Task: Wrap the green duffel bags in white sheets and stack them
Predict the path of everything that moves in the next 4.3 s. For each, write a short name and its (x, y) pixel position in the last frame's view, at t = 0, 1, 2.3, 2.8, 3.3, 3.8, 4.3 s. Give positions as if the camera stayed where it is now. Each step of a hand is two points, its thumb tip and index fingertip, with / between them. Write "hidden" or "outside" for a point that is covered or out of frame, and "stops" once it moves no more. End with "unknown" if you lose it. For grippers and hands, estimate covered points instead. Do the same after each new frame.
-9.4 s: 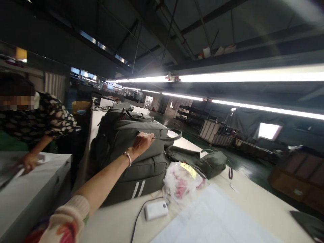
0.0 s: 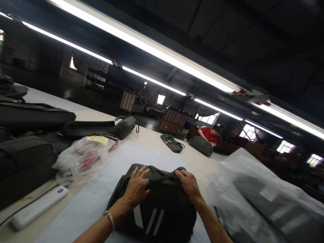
green duffel bag with white stripes: (153, 201) (154, 206) (152, 214) (149, 211) (147, 209) (145, 206) (145, 206)
white wrapping sheet: (134, 159) (134, 159) (134, 159) (134, 159) (154, 153) (158, 157) (167, 153)
left hand: (148, 190)/(149, 187) (157, 171)/(153, 170) (155, 168)/(151, 176) unknown
right hand: (176, 170)/(180, 180) (163, 219)/(161, 222) (171, 158)/(170, 159) (159, 163)/(160, 161) (165, 155)/(164, 157) (167, 169)/(165, 166) (170, 153)/(167, 148)

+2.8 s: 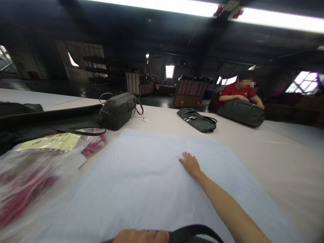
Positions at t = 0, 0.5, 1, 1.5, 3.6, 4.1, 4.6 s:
white wrapping sheet: (154, 186) (154, 182) (174, 196) hidden hidden hidden hidden
right hand: (181, 158)/(182, 153) (192, 148)/(190, 152) outside unknown

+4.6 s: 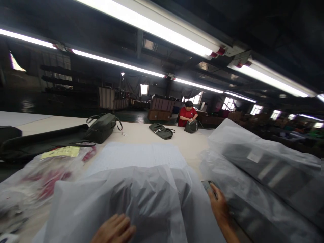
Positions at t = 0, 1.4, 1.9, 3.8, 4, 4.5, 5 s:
white wrapping sheet: (137, 202) (147, 196) (148, 197) (151, 202) (150, 201) (147, 204) (142, 200)
left hand: (135, 224)/(138, 215) (156, 176)/(159, 169) (158, 176)/(161, 170) (161, 196)/(171, 181) (162, 198)/(172, 182) (161, 199)/(172, 189) (163, 204)/(170, 197)
right hand: (206, 189)/(207, 184) (164, 178)/(157, 171) (170, 181)/(162, 174) (198, 177)/(196, 181) (201, 176)/(200, 178) (202, 171)/(202, 170) (164, 163)/(165, 158)

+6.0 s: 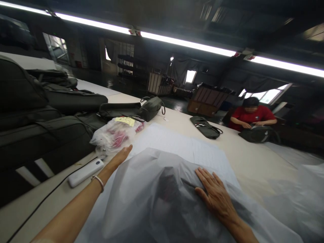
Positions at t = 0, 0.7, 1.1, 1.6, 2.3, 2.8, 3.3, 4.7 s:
white wrapping sheet: (165, 196) (171, 199) (179, 213) (181, 212) (184, 214) (183, 221) (181, 225) (176, 225)
left hand: (134, 144)/(131, 149) (125, 153)/(124, 149) (187, 165)/(190, 151) (197, 213)/(215, 192) (199, 226)/(213, 201) (196, 223)/(213, 203) stops
right hand: (196, 189)/(196, 171) (195, 194)/(195, 172) (195, 191)/(196, 171) (199, 227)/(207, 194) (200, 233)/(210, 202) outside/(220, 223) outside outside

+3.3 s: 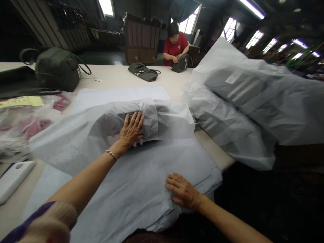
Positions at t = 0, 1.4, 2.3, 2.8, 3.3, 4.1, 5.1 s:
white wrapping sheet: (132, 142) (129, 144) (125, 134) (118, 130) (121, 143) (112, 143) (111, 132)
left hand: (141, 133)/(145, 117) (141, 135)/(144, 116) (141, 129)/(145, 119) (128, 127)/(133, 121) (97, 201)/(101, 205) (84, 200)/(85, 199) (106, 119)/(103, 111)
right hand: (174, 199)/(166, 187) (170, 187)/(167, 188) (151, 119)/(148, 121) (146, 108)/(145, 110) stops

